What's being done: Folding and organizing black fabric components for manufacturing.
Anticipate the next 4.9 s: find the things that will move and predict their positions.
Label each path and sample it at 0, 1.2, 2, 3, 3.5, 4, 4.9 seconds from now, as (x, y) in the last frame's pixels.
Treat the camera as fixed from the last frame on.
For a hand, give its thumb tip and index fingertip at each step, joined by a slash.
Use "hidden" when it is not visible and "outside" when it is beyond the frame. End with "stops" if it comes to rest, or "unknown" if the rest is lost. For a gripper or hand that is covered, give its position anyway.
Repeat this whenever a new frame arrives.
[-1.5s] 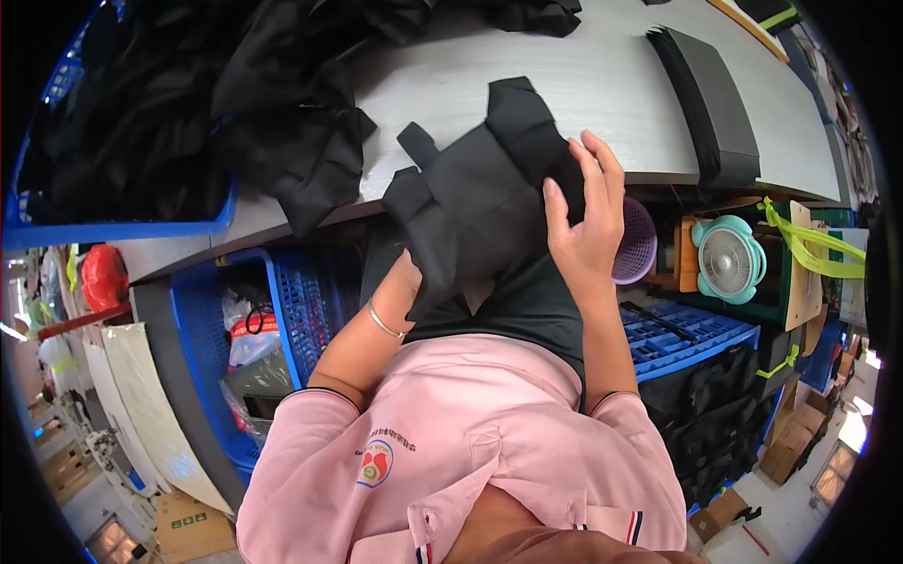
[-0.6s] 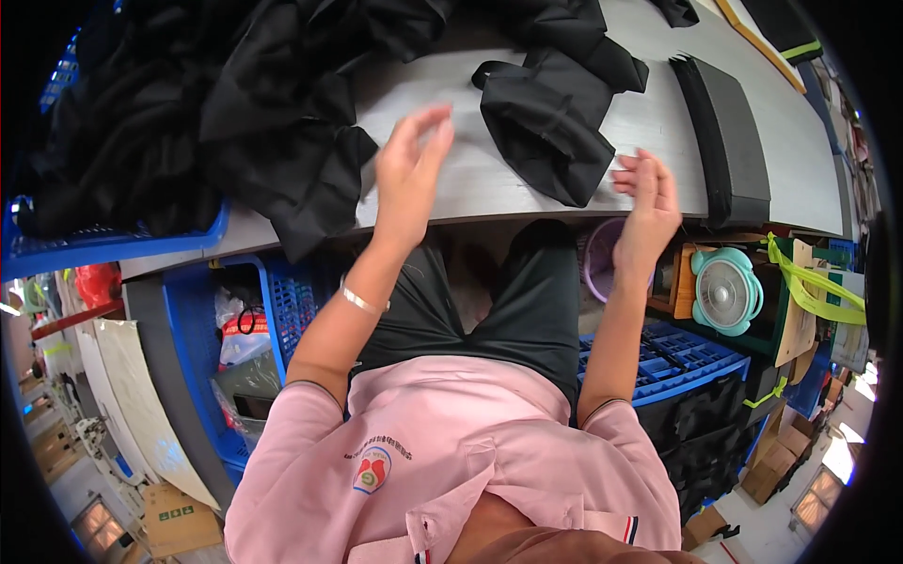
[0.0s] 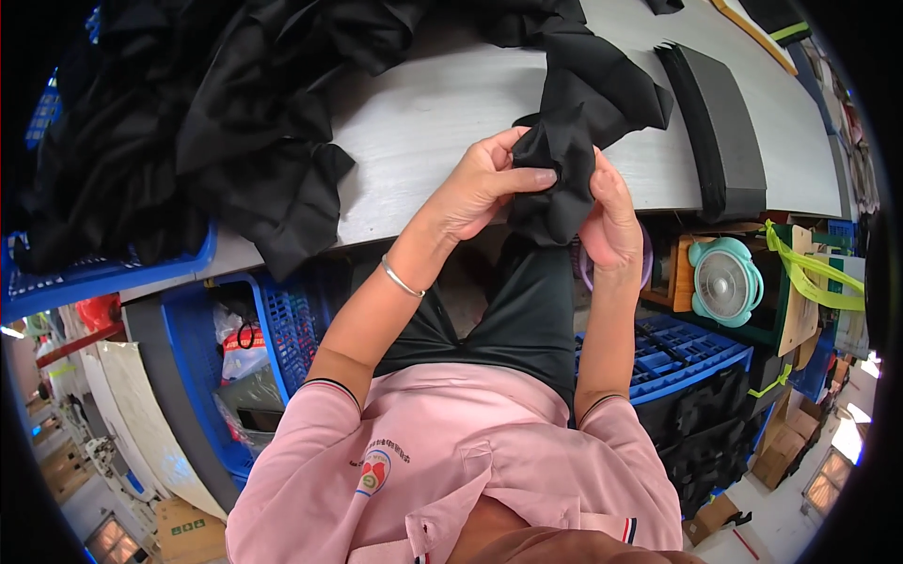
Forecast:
black fabric sleeve with loop: (576, 130) (553, 128) (526, 111) (549, 135) (549, 135) (549, 135) (538, 139)
flat black insert panel: (727, 127) (727, 127) (727, 127) (725, 116) (650, 221) (549, 290) (555, 288)
left hand: (551, 175)/(557, 139) (521, 171)/(535, 137) (461, 154)/(434, 90) (500, 184)/(462, 125) (586, 277)/(594, 239) (574, 296)/(587, 280) (475, 205)/(476, 173)
right hand: (593, 169)/(573, 143) (543, 195)/(541, 185) (618, 167)/(633, 138) (724, 140)/(732, 140) (615, 282)/(621, 283) (586, 339)/(612, 328) (584, 317)/(583, 281)

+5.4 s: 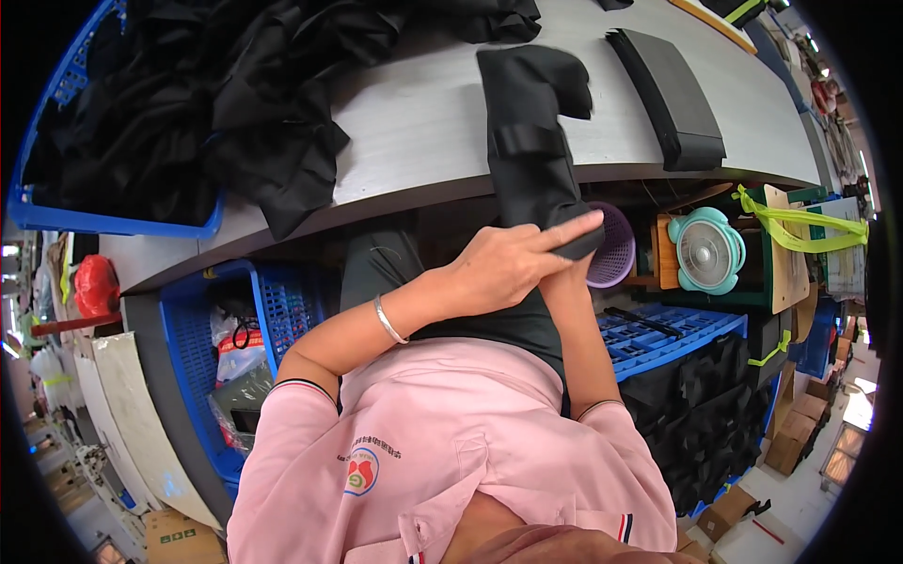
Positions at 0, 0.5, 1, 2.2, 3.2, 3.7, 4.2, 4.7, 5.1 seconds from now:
black fabric sleeve with loop: (533, 148) (568, 145) (565, 144) (549, 131) (550, 131) (556, 151) (513, 200) (525, 240) (583, 282)
flat black insert panel: (537, 206) (546, 186) (548, 197) hidden hidden hidden hidden hidden hidden
left hand: (537, 270)/(561, 263) (514, 251)/(497, 181) (529, 228)/(546, 177) (507, 225)/(517, 161) (499, 216)/(507, 234) (504, 251)/(515, 235) (485, 224)/(483, 200) (455, 210)/(472, 208) (520, 247)/(529, 251)
right hand: (539, 227)/(541, 211) (585, 176)/(576, 157) (591, 186)/(574, 163) (575, 166)/(559, 149) (502, 195)/(509, 188) (515, 225)/(517, 212) (589, 239)/(578, 236) (547, 238)/(544, 240) (613, 282)/(611, 288)

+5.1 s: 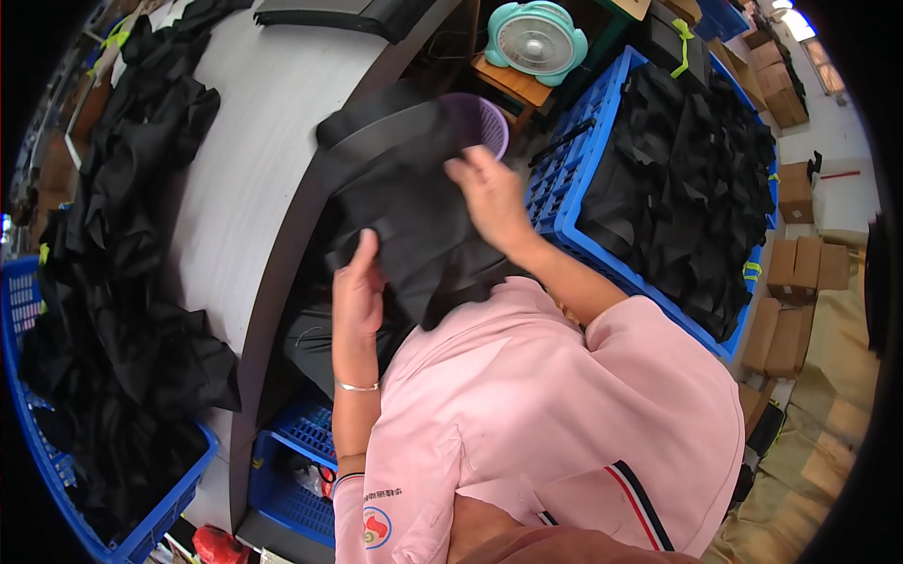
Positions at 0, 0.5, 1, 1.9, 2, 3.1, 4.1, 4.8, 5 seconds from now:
black fabric sleeve with loop: (409, 211) (726, 173) hidden hidden hidden hidden hidden hidden hidden
black fabric sleeve with loop: hidden hidden hidden (156, 128) (156, 128) (305, 174) (318, 253) (376, 248) (385, 283)
left hand: (363, 235)/(380, 223) (390, 260)/(399, 252) (365, 253)/(370, 239) (283, 302)/(279, 286) (282, 304)/(277, 288) (396, 246)/(390, 223) (252, 228)/(252, 227) (290, 249)/(311, 227) (353, 292)/(367, 260)
right hand: (454, 168)/(462, 172) (745, 207)/(760, 205) (685, 217)/(683, 206) (179, 177)/(160, 171) (175, 176)/(155, 168) (237, 143)/(225, 125) (307, 228)/(295, 153) (284, 193)/(282, 190) (306, 295)/(289, 294)

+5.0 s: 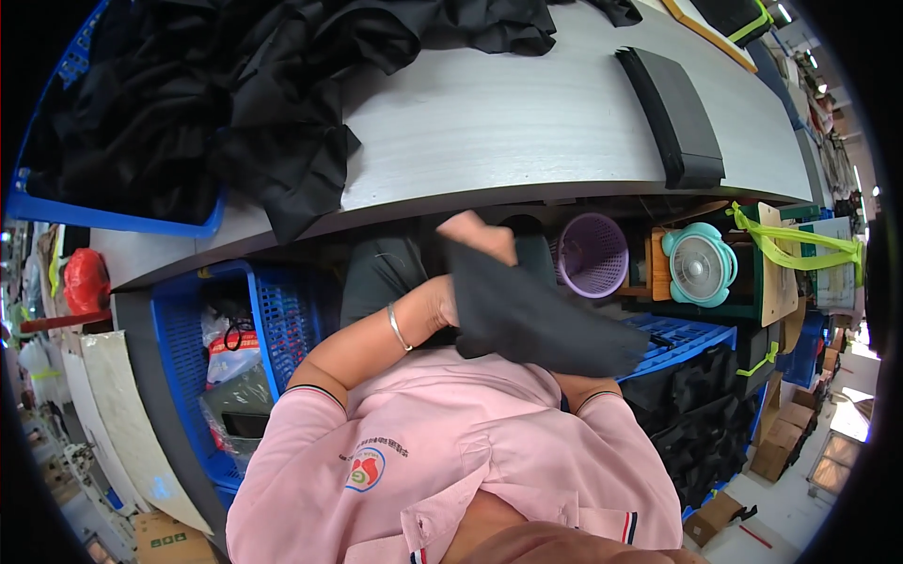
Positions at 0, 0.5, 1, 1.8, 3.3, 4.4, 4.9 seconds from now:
black fabric sleeve with loop: (533, 317) (430, 241) (449, 255) (449, 218) (518, 105) stops
flat black insert panel: (680, 113) (680, 113) (680, 113) (680, 113) (680, 113) (680, 113) (689, 92)
left hand: (509, 296)/(536, 288) (449, 261)/(475, 249) (452, 236)/(474, 224) (461, 210)/(475, 196) (491, 121)/(500, 114) (460, 127)/(477, 100) (487, 152)/(469, 120)
right hand: (453, 244)/(445, 228) (533, 234)/(524, 235) (572, 232)/(558, 227) (532, 239)/(535, 223) (541, 136)/(547, 129) (601, 142)/(606, 123) (701, 127)/(700, 139)

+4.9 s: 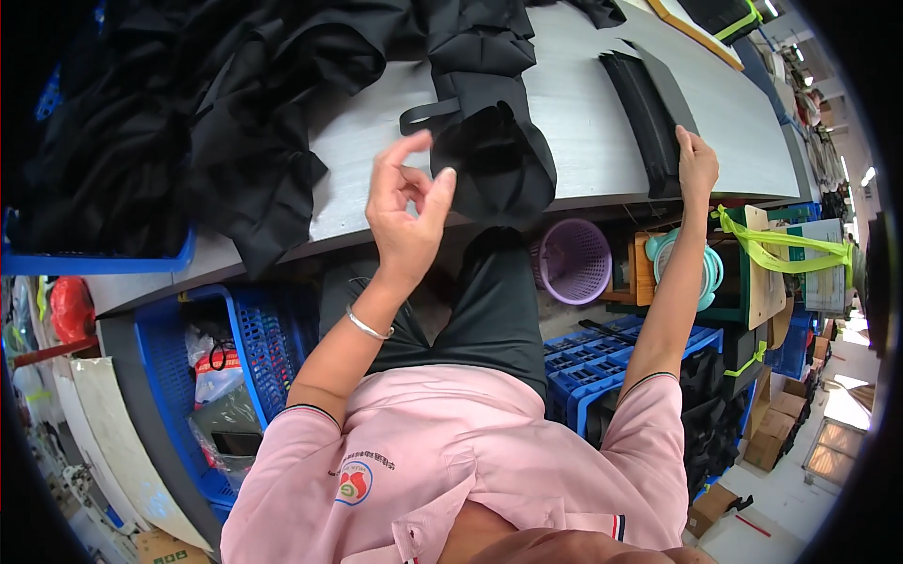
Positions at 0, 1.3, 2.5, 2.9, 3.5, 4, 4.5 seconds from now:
black fabric sleeve with loop: (487, 116) (487, 116) (537, 151) (533, 153) (516, 165) (528, 149) (544, 147)
flat black insert panel: (666, 92) (546, 242) (519, 229) (527, 242) (523, 237) hidden hidden
left hand: (449, 178)/(428, 145) (459, 225)/(457, 201) (488, 283)/(504, 226) (488, 247)/(505, 192) (493, 260)/(512, 200) (452, 239)/(454, 193) (481, 246)/(494, 229)
right hand: (679, 128)/(678, 139) (543, 310)/(539, 279) (534, 206)/(532, 193) (557, 202)/(544, 180) (550, 200)/(524, 183) (515, 203)/(522, 180) (475, 227)/(477, 203)

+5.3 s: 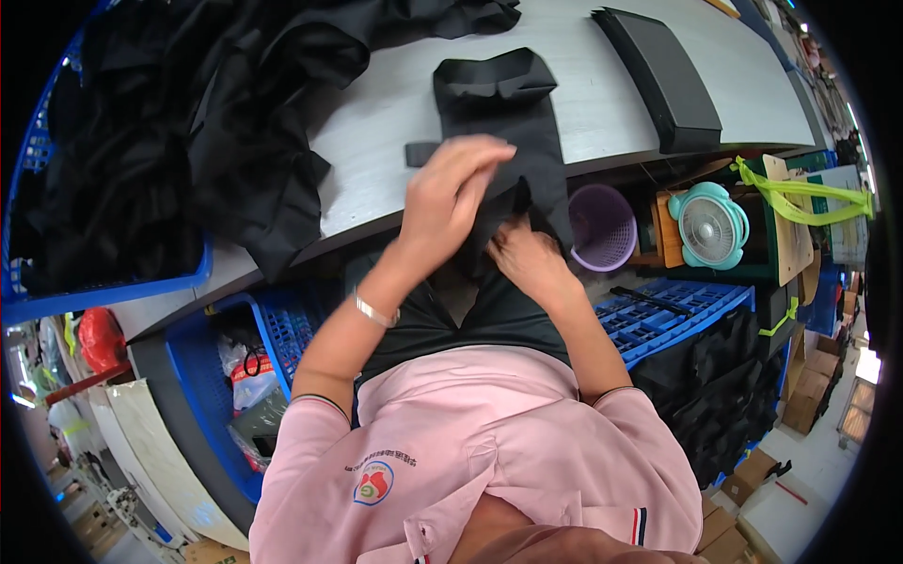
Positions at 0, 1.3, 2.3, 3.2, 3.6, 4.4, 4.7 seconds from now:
black fabric sleeve with loop: (505, 148) (721, 462) hidden hidden hidden hidden hidden
black fabric sleeve: hidden hidden outside (527, 68) (556, 139) (550, 163) (560, 227)
left hand: (491, 172)/(507, 158) (445, 102)/(424, 66) (477, 136)/(452, 97) (508, 134)/(497, 102) (550, 173)/(538, 162) (566, 285)/(568, 280) (566, 288)/(568, 291)
right hand: (483, 242)/(492, 237) (687, 472)/(690, 473) (543, 105)/(530, 75) (541, 157)/(535, 145) (549, 220)/(551, 209) (535, 129)/(514, 113) (552, 109)/(530, 94)

